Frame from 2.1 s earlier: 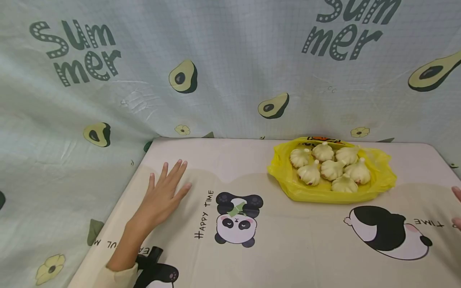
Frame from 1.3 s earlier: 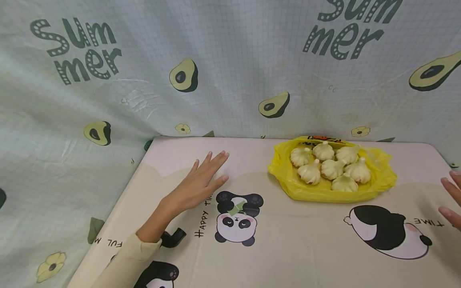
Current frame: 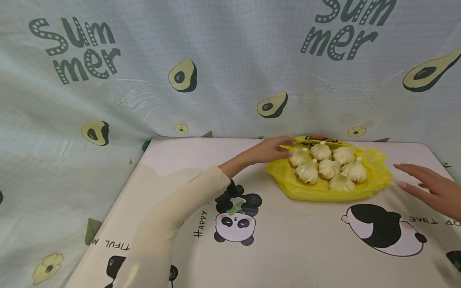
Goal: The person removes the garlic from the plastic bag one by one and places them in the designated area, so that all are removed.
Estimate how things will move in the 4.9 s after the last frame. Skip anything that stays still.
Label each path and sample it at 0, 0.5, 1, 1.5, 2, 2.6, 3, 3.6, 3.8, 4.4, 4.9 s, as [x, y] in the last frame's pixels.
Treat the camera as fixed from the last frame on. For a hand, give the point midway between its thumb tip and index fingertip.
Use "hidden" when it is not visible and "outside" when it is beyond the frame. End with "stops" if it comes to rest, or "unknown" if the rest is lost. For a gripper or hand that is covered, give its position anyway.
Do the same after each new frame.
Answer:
white garlic bulb: [297, 158] [297, 158] [301, 157] [302, 157] [302, 156] [302, 158] [301, 158] [299, 155] [297, 153] [271, 152] [255, 152]
left hand: [291, 148] [303, 151] [305, 149] [305, 150] [304, 149] [305, 150] [304, 150] [299, 146] [297, 144] [271, 141] [254, 143]
right hand: [391, 173] [386, 171] [385, 171] [374, 169] [370, 170] [369, 175] [369, 173] [369, 174] [370, 177] stops

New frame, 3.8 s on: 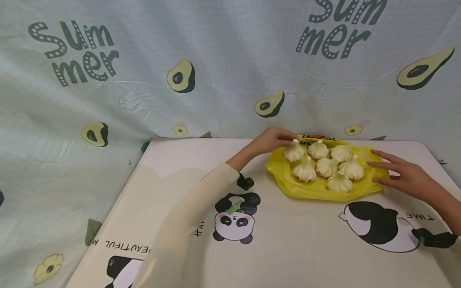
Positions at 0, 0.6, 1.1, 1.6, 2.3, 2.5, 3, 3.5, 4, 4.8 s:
white garlic bulb: [294, 151] [269, 149] [252, 150] [241, 153] [227, 152] [226, 152] [223, 149] [218, 148] [209, 148] [210, 149]
left hand: [294, 142] [268, 140] [252, 142] [239, 144] [225, 144] [223, 144] [220, 141] [215, 139] [207, 139] [207, 141]

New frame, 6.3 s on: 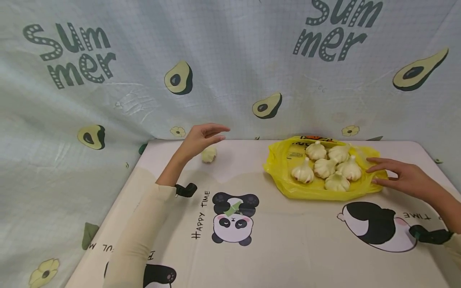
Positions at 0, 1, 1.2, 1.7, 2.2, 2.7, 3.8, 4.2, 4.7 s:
left hand: [224, 134] [264, 145] [271, 145] [287, 150] [297, 155] [302, 159] [305, 164] [306, 165] [306, 169]

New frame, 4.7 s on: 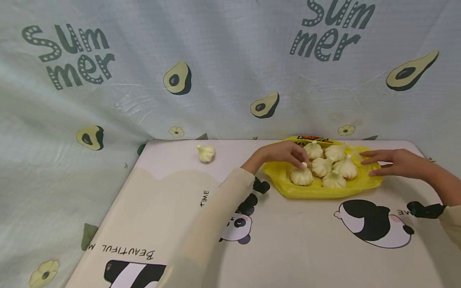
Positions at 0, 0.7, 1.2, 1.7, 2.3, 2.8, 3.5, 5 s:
white garlic bulb: [301, 176] [301, 176] [302, 176] [296, 169] [270, 162] [253, 163] [239, 162] [231, 156]
left hand: [303, 167] [301, 168] [304, 167] [299, 161] [273, 153] [255, 155] [241, 154] [231, 148]

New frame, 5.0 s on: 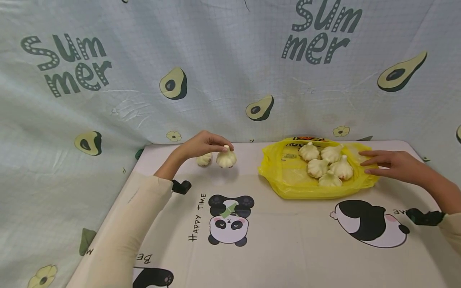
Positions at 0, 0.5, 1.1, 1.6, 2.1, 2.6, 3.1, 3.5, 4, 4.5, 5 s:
left hand: [227, 150] [224, 148] [219, 149] [220, 149] [220, 149] [218, 149] [218, 149] [220, 143] [238, 144] [255, 148] [267, 149]

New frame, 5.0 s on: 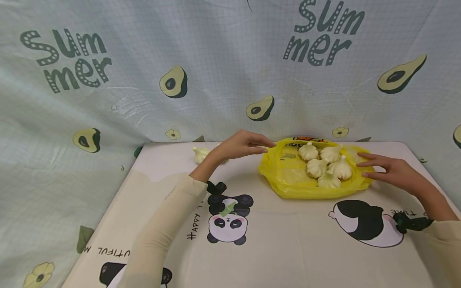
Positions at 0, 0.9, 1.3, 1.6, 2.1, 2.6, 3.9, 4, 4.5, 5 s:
white garlic bulb: [316, 168] [316, 168] [316, 168] [316, 168] [316, 168] [317, 167] [309, 164] [305, 164] [289, 161] [279, 162]
left hand: [268, 149] [291, 151] [301, 150] [309, 149] [317, 154] [323, 158] [315, 156] [312, 156] [294, 153] [284, 154]

